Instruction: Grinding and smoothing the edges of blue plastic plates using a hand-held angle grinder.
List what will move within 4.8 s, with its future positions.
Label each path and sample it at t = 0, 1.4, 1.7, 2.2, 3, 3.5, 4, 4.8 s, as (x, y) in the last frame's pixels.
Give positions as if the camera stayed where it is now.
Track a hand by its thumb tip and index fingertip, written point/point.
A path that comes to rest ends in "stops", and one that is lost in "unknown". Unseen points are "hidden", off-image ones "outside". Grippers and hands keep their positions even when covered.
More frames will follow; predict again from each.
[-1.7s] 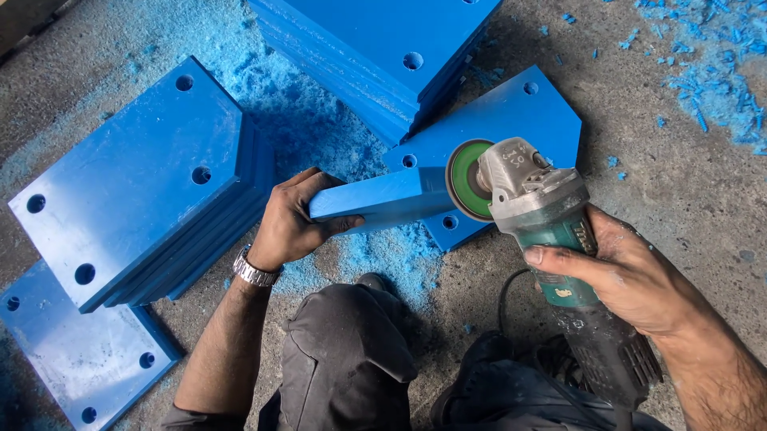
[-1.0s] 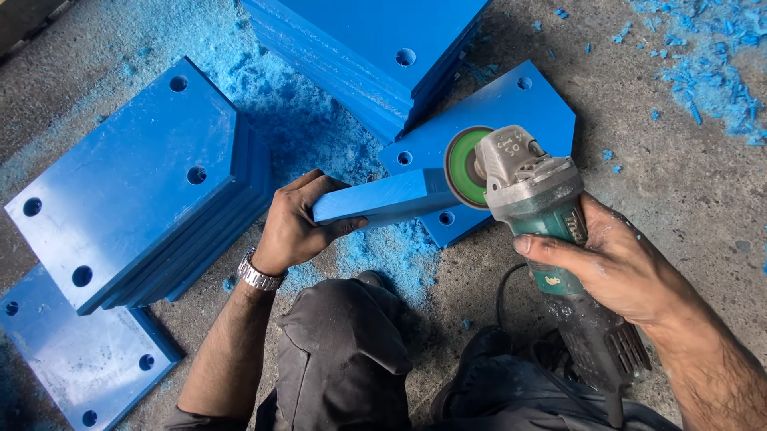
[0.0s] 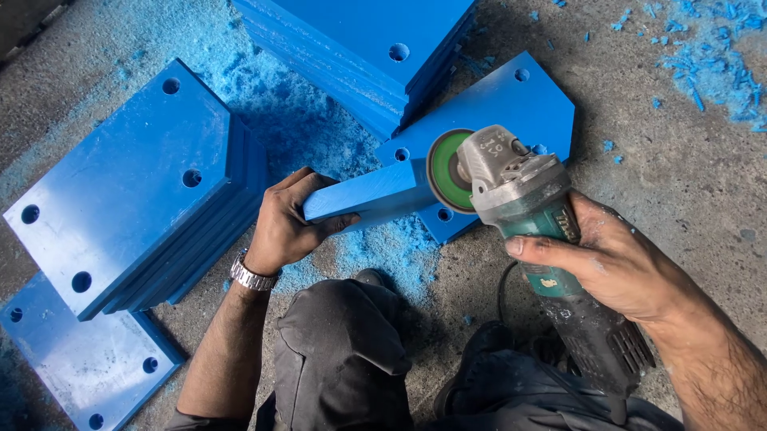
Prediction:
green angle grinder: (546, 248) (675, 240) (638, 262) (648, 274) (602, 285) (574, 288) (573, 292) (693, 262)
blue plastic plate: (376, 196) (509, 103) (507, 126) (512, 130) (516, 107) (507, 114) stops
blue plastic plate: (374, 24) (374, 24) (374, 24) (374, 24) (374, 24) outside outside (408, 169)
left hand: (356, 224)/(340, 192) (471, 106)/(457, 75) (558, 110)/(553, 101) (549, 192)/(569, 171) (516, 186)/(522, 158) (417, 79)/(429, 32) (405, 88)/(408, 43) (345, 131)/(325, 115)
right hand: (520, 249)/(517, 217) (674, 215)/(660, 215) (644, 244)/(623, 249) (661, 272)/(640, 259) (619, 286)/(591, 263) (582, 286)/(564, 267) (582, 298)/(565, 290) (671, 282)/(680, 249)

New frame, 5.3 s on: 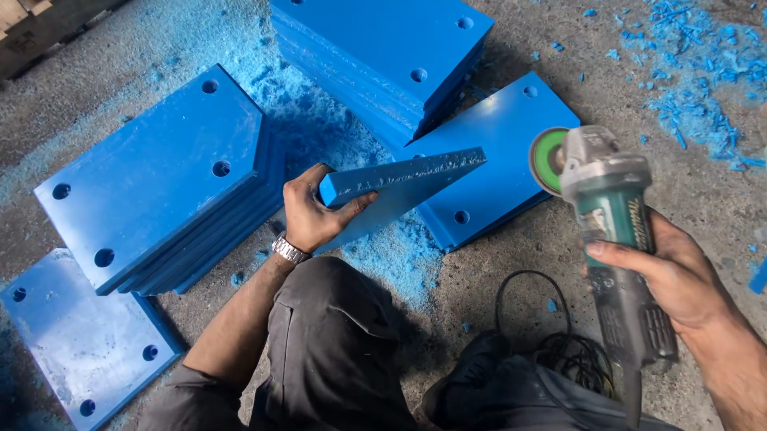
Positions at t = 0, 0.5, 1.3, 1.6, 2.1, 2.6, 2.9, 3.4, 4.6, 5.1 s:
green angle grinder: (611, 233) (566, 244) (546, 247) (546, 244) (551, 245) (550, 246) (536, 247) (527, 247) (527, 251) (539, 254)
blue plastic plate: (395, 192) (414, 201) (396, 193) (402, 202) (404, 199) (403, 196) (404, 197) (405, 198) (413, 200) (419, 193)
left hand: (371, 197)/(336, 193) (376, 212)/(347, 192) (367, 202)/(339, 188) (372, 213)/(342, 194) (373, 210)/(345, 193) (372, 209)/(344, 192) (376, 207)/(349, 190) (381, 206)/(352, 190) (391, 216)/(369, 192) (394, 212)/(371, 190)
right hand: (597, 251)/(600, 222) (554, 255)/(553, 230) (535, 261)/(534, 236) (534, 257)/(533, 236) (533, 258)/(535, 236) (535, 260)/(536, 238) (520, 265)/(522, 237) (516, 266)/(517, 233) (512, 272)/(511, 240) (519, 269)/(519, 243)

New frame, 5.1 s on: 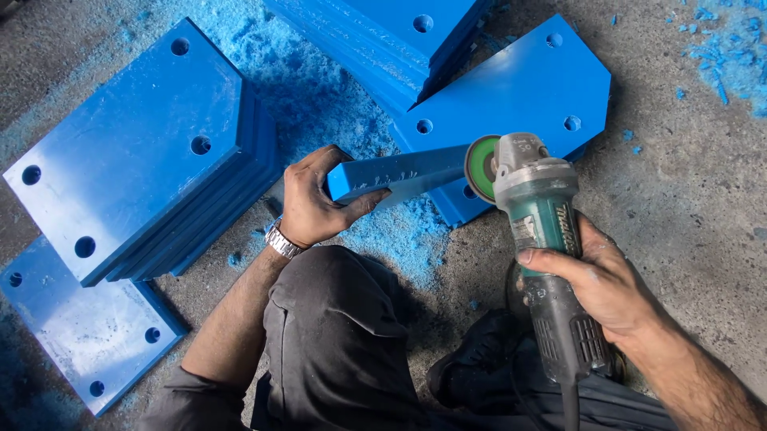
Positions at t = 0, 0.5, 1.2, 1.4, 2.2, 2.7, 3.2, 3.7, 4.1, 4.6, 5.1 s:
green angle grinder: (546, 242) (516, 246) (516, 246) (494, 249) (524, 242) (610, 228) (609, 217) (572, 210) (526, 195) (445, 180) (399, 200)
blue plastic plate: (407, 176) (403, 176) (396, 180) (382, 181) (400, 179) (434, 155) (401, 170) (334, 190) (310, 202) (307, 203) (290, 217)
left hand: (380, 198)/(353, 173) (390, 196)/(361, 174) (405, 199)/(377, 171) (402, 199)/(377, 166) (406, 198)/(375, 176) (438, 174)/(419, 138) (374, 205)/(346, 189) (333, 206)/(304, 194) (313, 218)/(289, 203) (313, 217)/(290, 202) (285, 239)/(255, 236)
right hand: (523, 261)/(524, 227) (499, 274)/(498, 233) (492, 277)/(492, 230) (480, 282)/(476, 234) (506, 266)/(506, 228) (589, 232)/(591, 218) (596, 225)/(595, 210) (558, 226)/(561, 202) (515, 218)/(516, 193) (432, 204)/(438, 171) (386, 222)/(392, 181)

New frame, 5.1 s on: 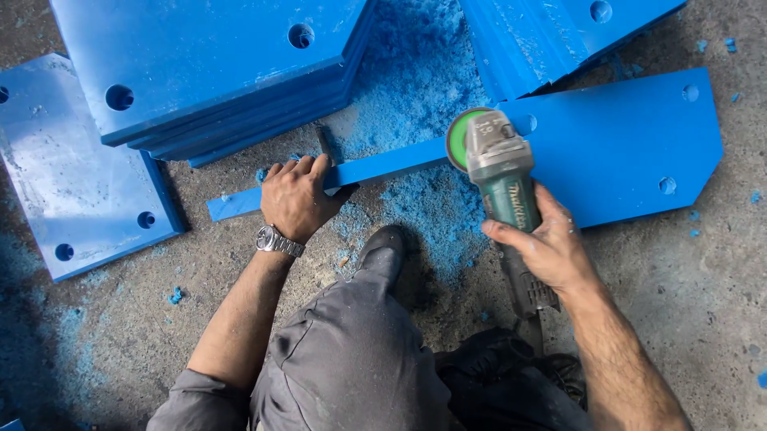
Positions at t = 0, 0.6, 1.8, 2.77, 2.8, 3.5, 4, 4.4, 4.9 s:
green angle grinder: (511, 210) (512, 212) (479, 212) (454, 213) (438, 215) (311, 244) (289, 247) (441, 210) (655, 200)
blue plastic plate: (372, 168) (377, 166) (372, 178) (370, 171) (368, 172) (391, 168) (397, 170) (365, 172) (385, 165)
left hand: (356, 189)/(324, 170) (358, 189)/(323, 171) (280, 222)/(258, 195) (278, 218)/(257, 197) (278, 218)/(257, 197) (277, 219)/(259, 202) (278, 216)/(257, 192) (270, 215)/(250, 197) (275, 215)/(249, 188)
right hand: (490, 226)/(506, 184) (489, 231)/(511, 183) (456, 232)/(478, 178) (427, 233)/(452, 182) (415, 236)/(439, 184) (289, 273)/(313, 193) (270, 277)/(291, 196) (413, 231)/(440, 171) (637, 202)/(656, 173)

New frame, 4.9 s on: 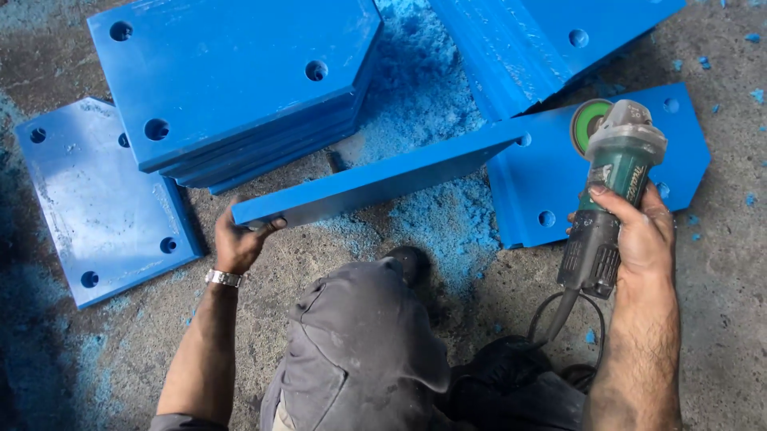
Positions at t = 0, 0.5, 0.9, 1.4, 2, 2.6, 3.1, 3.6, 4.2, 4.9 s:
green angle grinder: (609, 192) (646, 190) (691, 217) (637, 205) (618, 222) (601, 216) (574, 201) (539, 202) (553, 200) (710, 235)
blue plastic plate: (383, 182) (443, 129) (459, 148) (455, 147) (456, 145) (461, 145) (453, 145) (424, 144) (430, 147) (473, 151)
left hand: (287, 228)/(264, 205) (472, 89)/(437, 61) (463, 133)/(456, 92) (441, 153)/(397, 117) (448, 162)/(406, 127) (451, 156)/(408, 128) (449, 157)/(410, 123) (432, 165)/(396, 134) (431, 162)/(395, 130) (434, 164)/(401, 129)
right hand: (594, 193)/(608, 171) (632, 193)/(643, 164) (670, 231)/(685, 186) (617, 225)/(631, 167) (592, 244)/(611, 180) (578, 238)/(595, 177) (542, 229)/(562, 155) (516, 230)/(530, 155) (519, 228)/(536, 150) (685, 237)/(700, 199)

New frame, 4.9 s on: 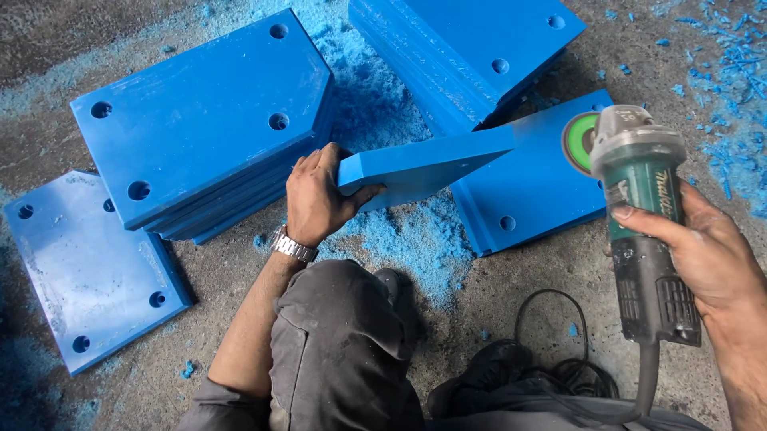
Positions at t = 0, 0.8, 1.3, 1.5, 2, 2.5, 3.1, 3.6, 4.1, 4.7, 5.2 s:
green angle grinder: (641, 215) (639, 232) (560, 246) (522, 251) (487, 273) (489, 271) (469, 264) (482, 266) (491, 272) (502, 272) (493, 273)
blue plastic plate: (413, 171) (387, 173) (315, 219) (321, 223) (326, 224) (328, 224) (325, 223) stops
left hand: (381, 188)/(345, 161) (362, 181)/(330, 152) (390, 219)/(372, 199) (398, 225)/(382, 203) (399, 234)/(386, 205) (400, 232)/(382, 213) (402, 231)/(384, 211) (400, 233)/(382, 211) stops
right hand: (619, 220)/(628, 183) (620, 241)/(629, 217) (560, 260)/(548, 233) (509, 251)/(508, 239) (473, 280)/(477, 267) (472, 274)/(477, 263) (455, 272)/(465, 246) (467, 273)/(475, 257) (474, 274)/(482, 260) (487, 272)/(494, 261) (479, 275)/(487, 263)

